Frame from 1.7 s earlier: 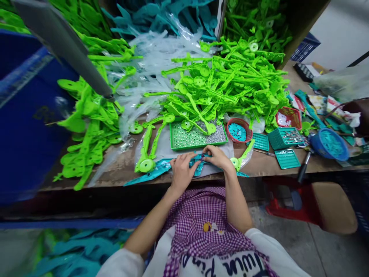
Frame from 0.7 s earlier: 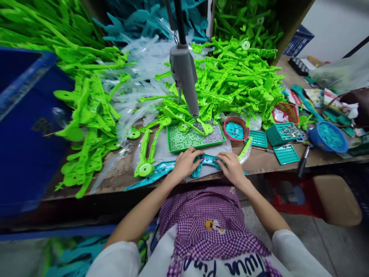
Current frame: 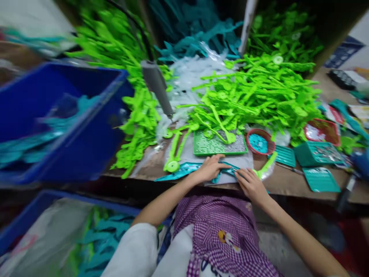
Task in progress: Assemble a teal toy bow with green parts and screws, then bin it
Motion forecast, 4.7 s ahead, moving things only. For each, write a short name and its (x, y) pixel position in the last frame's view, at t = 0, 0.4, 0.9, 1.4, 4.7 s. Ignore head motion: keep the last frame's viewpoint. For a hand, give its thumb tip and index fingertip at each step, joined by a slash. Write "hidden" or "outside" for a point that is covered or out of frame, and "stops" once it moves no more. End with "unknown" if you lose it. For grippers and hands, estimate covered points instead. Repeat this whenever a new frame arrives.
right hand: (239, 181)/(231, 175) (233, 180)/(231, 175) (231, 164)/(227, 161) (228, 174)/(224, 165) (354, 120)/(354, 119)

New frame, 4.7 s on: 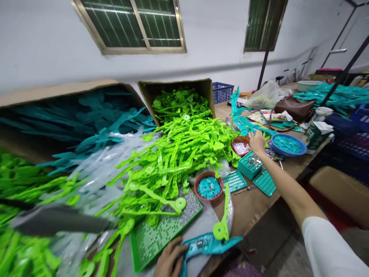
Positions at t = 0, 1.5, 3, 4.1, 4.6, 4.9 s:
teal bow body with green limbs: hidden outside (180, 276) (185, 264) (180, 272) (182, 266)
teal bow cover half: (242, 123) outside (169, 234) (170, 230) stops
right hand: (252, 132)/(253, 130) (283, 253)/(277, 259) outside outside (222, 239)/(218, 235) (219, 239)/(215, 236)

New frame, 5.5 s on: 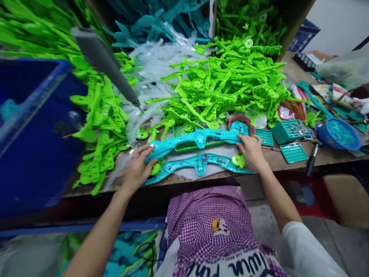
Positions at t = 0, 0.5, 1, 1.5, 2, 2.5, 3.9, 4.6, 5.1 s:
teal bow cover half: (200, 138) (196, 129) (204, 136) (202, 143) (199, 161) stops
left hand: (156, 158)/(156, 146) (146, 152)/(151, 146) (158, 156)/(162, 149) (145, 167)/(151, 160) (147, 181)/(152, 175) (151, 179)/(153, 173) (159, 181)/(152, 176) (159, 180)/(152, 178) (196, 166)/(197, 154)
right hand: (238, 141)/(236, 136) (239, 124)/(236, 123) (238, 142)/(236, 136) (245, 147)/(243, 138) (243, 167)/(241, 158) (244, 168)/(243, 161) (243, 168)/(241, 162) (243, 175)/(240, 166) (245, 168)/(244, 162)

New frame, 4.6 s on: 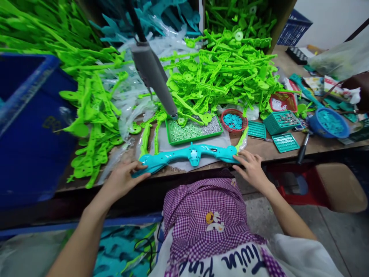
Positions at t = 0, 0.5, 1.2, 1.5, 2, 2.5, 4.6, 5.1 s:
gray electric screwdriver: (154, 77) (154, 77) (154, 77) (154, 77) (154, 77) (195, 102) hidden (201, 109)
left hand: (151, 171)/(144, 170) (188, 158)/(190, 147) (192, 156)/(196, 148) (186, 158)/(188, 150) (186, 158)/(188, 151) (186, 158)/(188, 150) (187, 159)/(189, 150) (185, 156)/(187, 146)
right hand: (234, 165)/(232, 157) (236, 157)/(235, 153) (205, 168)/(200, 156) (202, 167)/(196, 157) (159, 91)/(164, 73) (176, 101)/(182, 108) unknown

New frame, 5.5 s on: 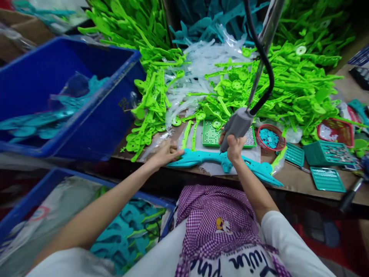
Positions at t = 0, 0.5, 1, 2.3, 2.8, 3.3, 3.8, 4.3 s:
teal bow body with green limbs: (226, 163) (226, 164) (228, 162) (232, 173) (235, 174) (233, 164) (233, 163) (236, 163)
teal bow cover half: (226, 160) (226, 161) (228, 159) (230, 170) (233, 170) (232, 160) (233, 159) (236, 160)
gray electric screwdriver: (236, 129) (233, 128) (227, 108) (169, 58) stops
right hand: (227, 134)/(220, 142) (225, 134)/(218, 139) (215, 114)/(216, 115) (201, 174)/(205, 165) (198, 173)/(203, 164) (198, 160)/(202, 157) (198, 162)/(203, 160) (196, 164)/(202, 161)

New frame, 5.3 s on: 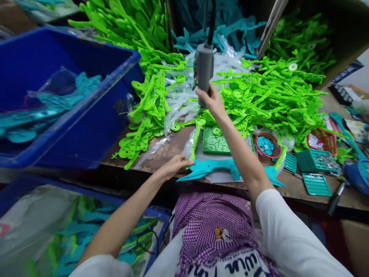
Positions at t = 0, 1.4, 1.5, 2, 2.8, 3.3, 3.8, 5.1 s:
gray electric screwdriver: (204, 73) (216, 118) (223, 115) (207, 140) (212, 102) (223, 119) (221, 122) (217, 147)
left hand: (197, 161)/(193, 161) (195, 163)/(192, 157) (194, 163)/(192, 158) (195, 163)/(192, 160) (195, 163)/(193, 158) (198, 161)/(193, 158) (198, 161)/(193, 158) (207, 170)/(207, 161)
right hand: (195, 85)/(198, 84) (205, 121)/(204, 120) (210, 120)/(207, 117) (188, 153)/(190, 157) (201, 124)/(205, 122) (215, 121)/(210, 128) (213, 124)/(209, 129) (207, 158)/(205, 152)

